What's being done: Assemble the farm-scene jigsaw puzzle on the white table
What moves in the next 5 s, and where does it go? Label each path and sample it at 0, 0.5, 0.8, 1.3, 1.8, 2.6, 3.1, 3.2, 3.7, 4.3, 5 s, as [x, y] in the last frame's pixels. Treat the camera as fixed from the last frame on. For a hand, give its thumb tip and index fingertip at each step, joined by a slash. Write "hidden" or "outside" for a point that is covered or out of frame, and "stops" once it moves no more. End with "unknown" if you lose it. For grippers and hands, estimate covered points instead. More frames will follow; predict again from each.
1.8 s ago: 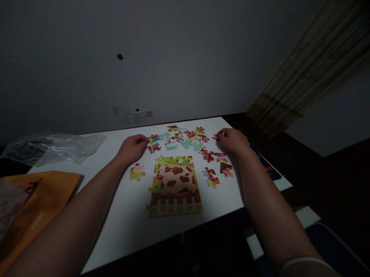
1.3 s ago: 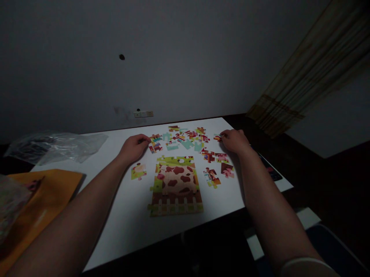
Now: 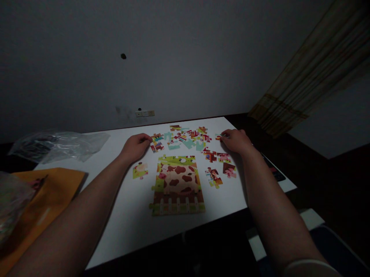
orange, red and teal puzzle piece: [220, 137] [220, 137] [220, 137] [221, 136] [274, 114] [266, 115] [264, 116] [264, 116] [262, 116] stops
right hand: [221, 137]/[221, 136] [218, 140]/[221, 137] [218, 140]/[219, 133] [220, 136]/[218, 131] [280, 111]/[272, 113] [263, 110]/[265, 113] [259, 111]/[262, 114] [257, 111]/[261, 115] [254, 111]/[259, 115] stops

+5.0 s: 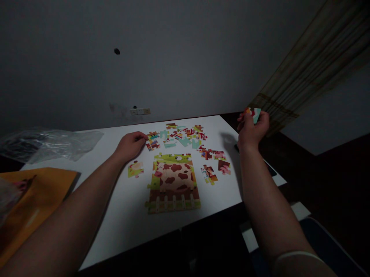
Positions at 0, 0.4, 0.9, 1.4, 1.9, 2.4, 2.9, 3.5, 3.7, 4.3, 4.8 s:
orange, red and teal puzzle piece: [254, 115] [254, 114] [220, 129] hidden hidden hidden hidden hidden hidden [213, 141] [213, 141]
right hand: [247, 110]/[251, 114] [248, 109]/[251, 112] [220, 125]/[223, 131] [200, 140]/[200, 135] [194, 152]/[194, 140] [200, 140]/[199, 139] [200, 140]/[198, 140] [206, 135]/[203, 134] [206, 136]/[204, 136] [213, 126]/[212, 127] [207, 127]/[207, 130]

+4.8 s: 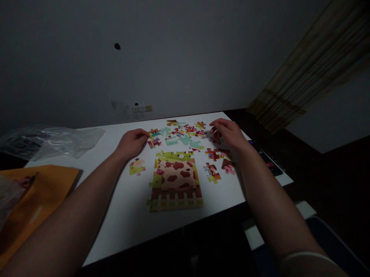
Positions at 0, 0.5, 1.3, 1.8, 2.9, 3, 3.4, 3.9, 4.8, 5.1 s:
red and white barn puzzle piece: [201, 134] [201, 134] [200, 135] [205, 137] [200, 150] [200, 150] [200, 150] [210, 137] stops
right hand: [210, 124]/[209, 127] [204, 138]/[200, 134] [205, 137]/[201, 129] [206, 133]/[207, 133] [198, 146]/[197, 144] [197, 147]/[197, 144] [198, 148]/[196, 144] [212, 133]/[211, 131] [214, 127]/[211, 132] [212, 134]/[210, 132]

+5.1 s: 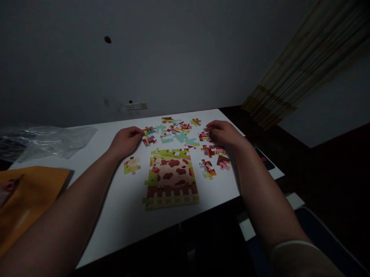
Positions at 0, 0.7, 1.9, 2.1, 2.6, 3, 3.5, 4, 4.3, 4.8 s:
red and white barn puzzle piece: [205, 136] [202, 138] [197, 136] stops
right hand: [208, 131]/[205, 129] [208, 138]/[202, 133] [200, 137]/[198, 136] [201, 136]/[198, 136] [200, 136]/[197, 136] [200, 135]/[197, 136] [200, 135]/[198, 135] [204, 134]/[200, 133] stops

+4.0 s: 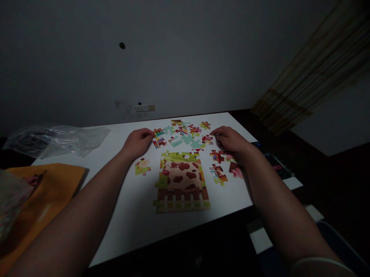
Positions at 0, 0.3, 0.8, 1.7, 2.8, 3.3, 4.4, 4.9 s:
mint sky puzzle piece: [177, 142] [177, 142] [177, 142] [177, 142] [177, 142] [174, 140] [193, 136] [189, 144]
right hand: [213, 137]/[209, 136] [215, 137]/[210, 135] [213, 138]/[210, 137] [211, 138]/[209, 139] [180, 142]/[180, 142] [171, 145]/[174, 138] [190, 133]/[187, 129] [188, 147]/[181, 142]

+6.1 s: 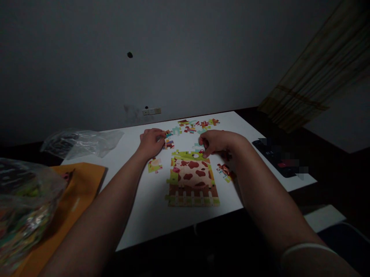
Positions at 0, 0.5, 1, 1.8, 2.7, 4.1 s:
mint puzzle piece with red tab: hidden hidden [215, 138] [215, 138] [214, 137] [187, 147]
right hand: [205, 158]/[201, 148] [205, 157]/[192, 145] unknown

